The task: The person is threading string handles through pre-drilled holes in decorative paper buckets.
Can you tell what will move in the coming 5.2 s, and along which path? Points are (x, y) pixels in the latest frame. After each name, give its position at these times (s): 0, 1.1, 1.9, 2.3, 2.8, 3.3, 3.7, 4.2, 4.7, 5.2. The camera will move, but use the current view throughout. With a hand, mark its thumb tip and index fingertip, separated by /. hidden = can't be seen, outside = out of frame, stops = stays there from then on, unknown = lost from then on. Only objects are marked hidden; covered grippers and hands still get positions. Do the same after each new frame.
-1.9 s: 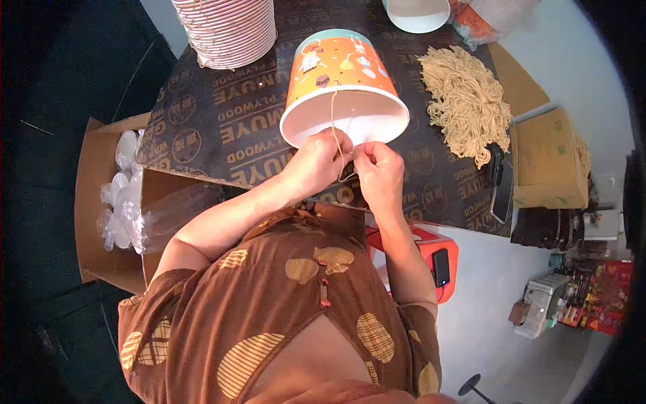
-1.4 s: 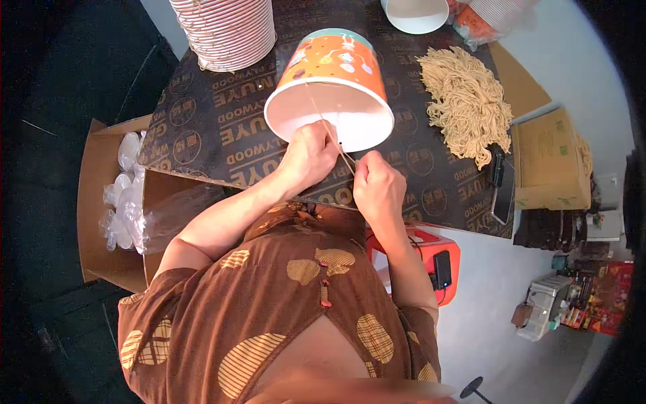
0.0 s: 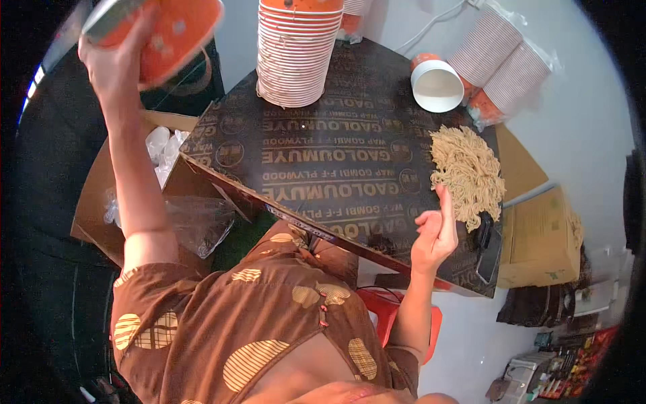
orange Halloween paper bucket: (161, 35) outside outside outside outside outside outside hidden hidden hidden
orange Halloween paper bucket: (438, 87) (438, 87) (436, 88) (432, 61) (428, 69) (434, 70) (432, 43) (440, 67) (428, 84) (404, 116)
short stack of orange buckets: (435, 80) (435, 80) (434, 81) (423, 83) (415, 95) (417, 95) (418, 84) (425, 98) (435, 104) (435, 104)
left hand: (144, 19)/(112, 16) outside (422, 79)/(409, 57) (405, 56)/(404, 57) (411, 54)/(404, 53) (418, 66)/(419, 65) (412, 35)/(409, 33) (430, 46)/(425, 43) (450, 18)/(452, 14) (340, 129)/(351, 125)
right hand: (436, 210)/(445, 188) (426, 219)/(418, 212) (416, 224)/(411, 217) (415, 221)/(411, 217) (414, 220)/(411, 215) (410, 221)/(410, 216) (409, 219)/(409, 216) (412, 219)/(410, 214) (412, 219)/(411, 214) (449, 215)/(449, 209)

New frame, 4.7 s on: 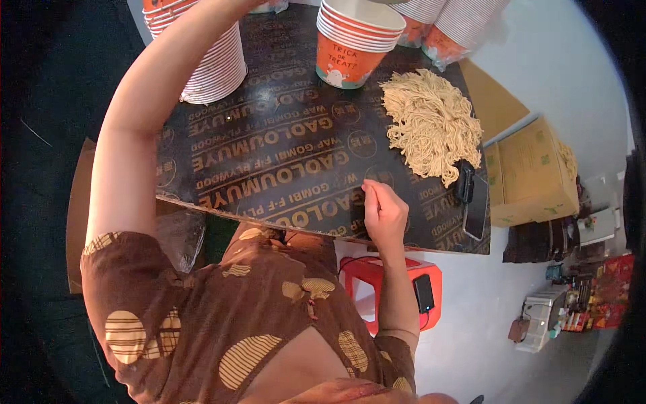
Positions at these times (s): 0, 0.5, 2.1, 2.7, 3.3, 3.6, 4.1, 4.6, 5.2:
orange Halloween paper bucket: (348, 29) (307, 78) (290, 100) (272, 94) (285, 101) (287, 103) (287, 121) (275, 135) (278, 140)
left hand: outside (248, 115)/(254, 108) (248, 125)/(250, 107) (263, 131)/(262, 127) (280, 156)/(280, 150) (280, 158)/(280, 153) (293, 184)/(299, 175) (317, 164)/(305, 164) (310, 167)/(307, 172)
right hand: (372, 187)/(371, 181) (418, 172)/(416, 164) (420, 150)/(420, 147) (324, 188)/(325, 188) (325, 160)/(327, 168) (325, 159)/(326, 166) (326, 164)/(333, 179) (322, 174)/(324, 180) (320, 171)/(324, 178)

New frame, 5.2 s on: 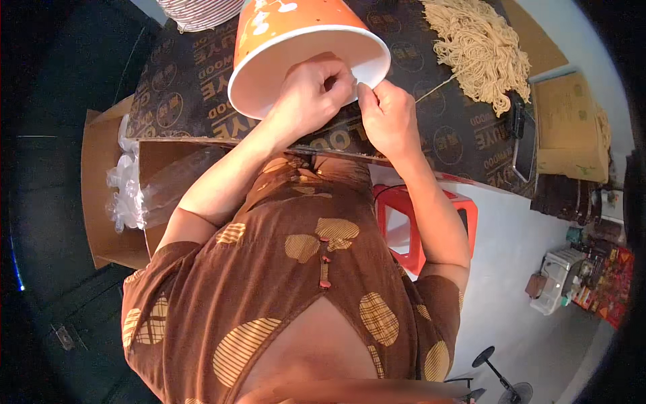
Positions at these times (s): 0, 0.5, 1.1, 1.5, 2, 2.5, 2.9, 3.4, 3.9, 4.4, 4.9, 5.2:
orange Halloween paper bucket: (305, 50) (301, 51) (323, 45) (334, 41) (332, 40) (333, 35) (331, 30) (340, 27) (345, 29) (340, 28) (339, 32) (332, 35)
beige string handle: (424, 96) (424, 95) (430, 121) (430, 108) (346, 135) (350, 131) (350, 127) (351, 124) (356, 126) (351, 140) (354, 149) (357, 152)
left hand: (347, 81)/(343, 87) (347, 79)/(355, 85) (364, 97)/(363, 102) (372, 105)/(368, 102) (366, 94)/(366, 97) (362, 96)/(364, 97) (357, 94)/(358, 93) (344, 85)/(365, 74) (355, 86)/(355, 79) (355, 91)/(350, 85) (358, 85)/(347, 89) (366, 85)/(357, 96)
right hand: (359, 85)/(363, 94) (360, 85)/(361, 94) (378, 125)/(379, 123) (377, 110)/(377, 107) (382, 109)/(382, 92) (376, 93)/(376, 90) (374, 98)/(373, 86) (368, 96)/(373, 93) (380, 108)/(383, 100) (352, 124)/(374, 122) (361, 120)/(375, 121) (369, 119)/(377, 119)

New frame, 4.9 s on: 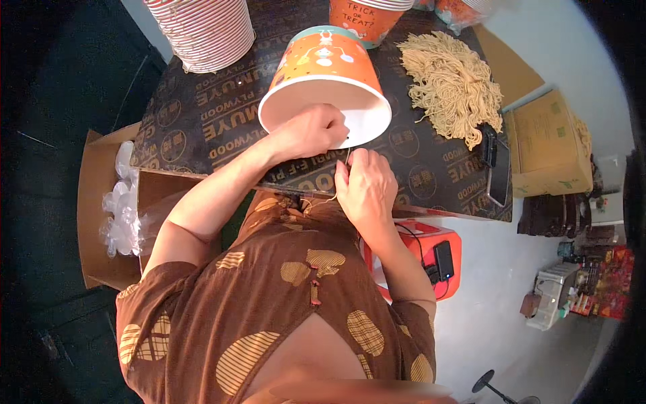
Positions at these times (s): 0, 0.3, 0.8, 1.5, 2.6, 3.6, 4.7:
orange Halloween paper bucket: (325, 83) (319, 87) (326, 86) (306, 80) (314, 78) (303, 75) (308, 79)
beige string handle: (338, 190) (340, 193) (345, 187) (355, 179) (326, 168) stops
left hand: (341, 132)/(332, 135) (348, 132)/(340, 142) (347, 133)/(335, 145) (336, 129)/(331, 138) (338, 137)/(336, 140) (331, 132)/(328, 134) (326, 127)/(326, 123)
right hand: (344, 163)/(356, 164) (351, 162)/(358, 162) (349, 158)/(349, 157) (350, 146)/(357, 150) (345, 136)/(348, 132) (338, 139)/(342, 136) (345, 129)/(339, 113)

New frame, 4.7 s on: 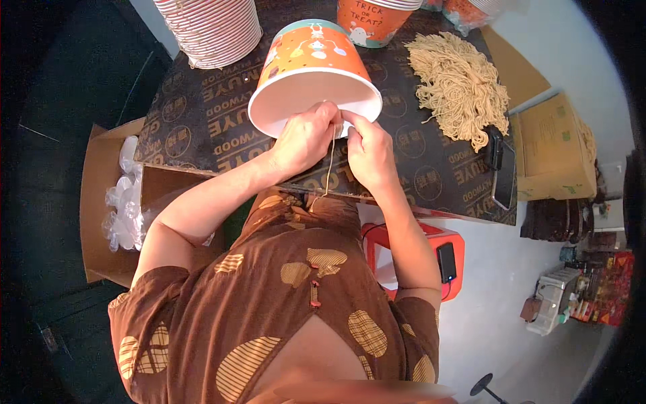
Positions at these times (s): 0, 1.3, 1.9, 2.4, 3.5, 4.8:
orange Halloween paper bucket: (315, 77) (311, 72) (324, 71) (315, 71) (319, 72) (327, 70)
beige string handle: (330, 165) (332, 160) (336, 167) (352, 174) stops
left hand: (332, 126)/(333, 122) (340, 123)/(334, 132) (339, 138)/(339, 132) (340, 126)/(336, 131) (328, 130)/(329, 130) (329, 135)/(329, 130)
right hand: (351, 128)/(346, 112) (353, 144)/(354, 136) (352, 134)/(346, 145) (354, 136)/(358, 137) (343, 128)/(348, 130) (342, 133)/(342, 137)

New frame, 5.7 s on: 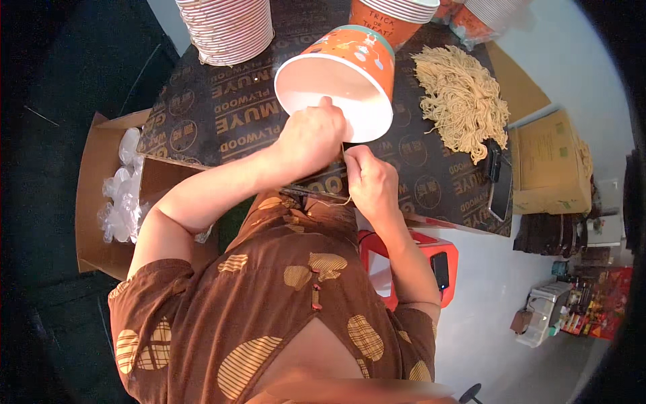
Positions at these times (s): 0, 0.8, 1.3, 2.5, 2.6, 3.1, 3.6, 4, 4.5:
orange Halloween paper bucket: (338, 81) (328, 65) (317, 72) (305, 93) (305, 91) (335, 96) (341, 100) (341, 101) (327, 97)
beige string handle: (349, 180) (355, 147) (336, 158) (323, 165) (323, 166) (333, 181) (333, 184) (332, 184) (315, 162)
left hand: (337, 132)/(331, 131) (276, 74)/(277, 83) (312, 126)/(346, 135) (287, 141)/(306, 139) (285, 140)/(306, 139) (309, 149)/(332, 159) (313, 155)/(337, 166) (313, 155)/(337, 166) (309, 150)/(330, 152)
right hand: (349, 156)/(353, 154) (356, 172)/(356, 166) (379, 171)/(374, 165) (432, 159)/(432, 149) (428, 159)/(428, 152) (398, 161)/(405, 158) (401, 155)/(408, 153) (397, 154)/(402, 153) (382, 145)/(377, 145)

